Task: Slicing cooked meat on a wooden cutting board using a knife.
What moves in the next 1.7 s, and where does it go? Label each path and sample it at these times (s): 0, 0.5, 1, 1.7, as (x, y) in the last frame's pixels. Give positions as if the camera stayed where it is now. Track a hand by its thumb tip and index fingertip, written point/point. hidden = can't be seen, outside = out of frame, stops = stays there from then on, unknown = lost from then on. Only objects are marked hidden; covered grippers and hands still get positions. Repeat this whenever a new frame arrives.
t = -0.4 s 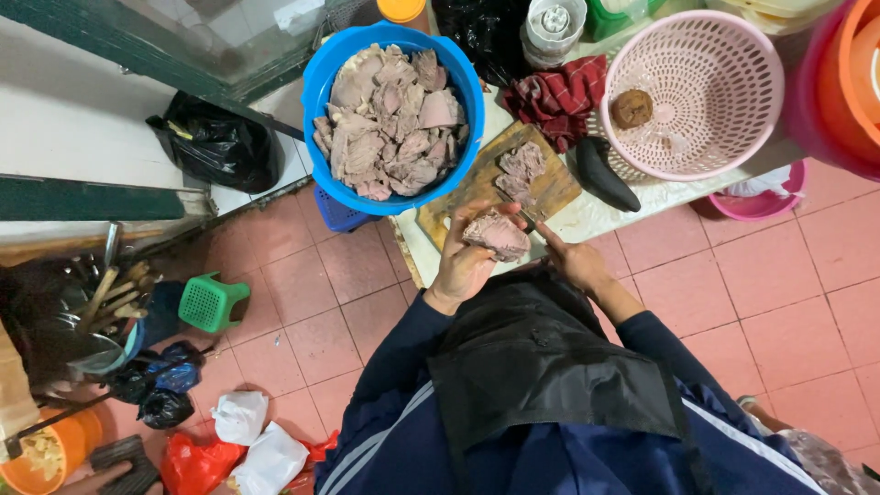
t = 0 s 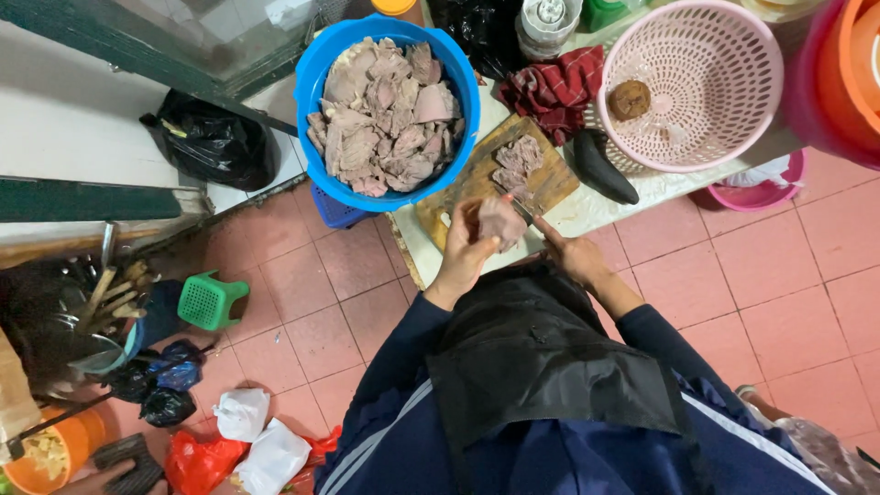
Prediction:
chunk of cooked meat: (500, 223) (480, 192) (480, 192) (502, 197)
kitchen knife: (532, 216) (525, 214) (513, 220) (528, 212)
left hand: (505, 239)/(484, 199) (493, 211)/(475, 194) (495, 205)/(479, 188) (517, 216)/(491, 185)
right hand: (549, 246)/(538, 218) (542, 253)/(534, 223) (539, 262)/(529, 237) (546, 253)/(538, 223)

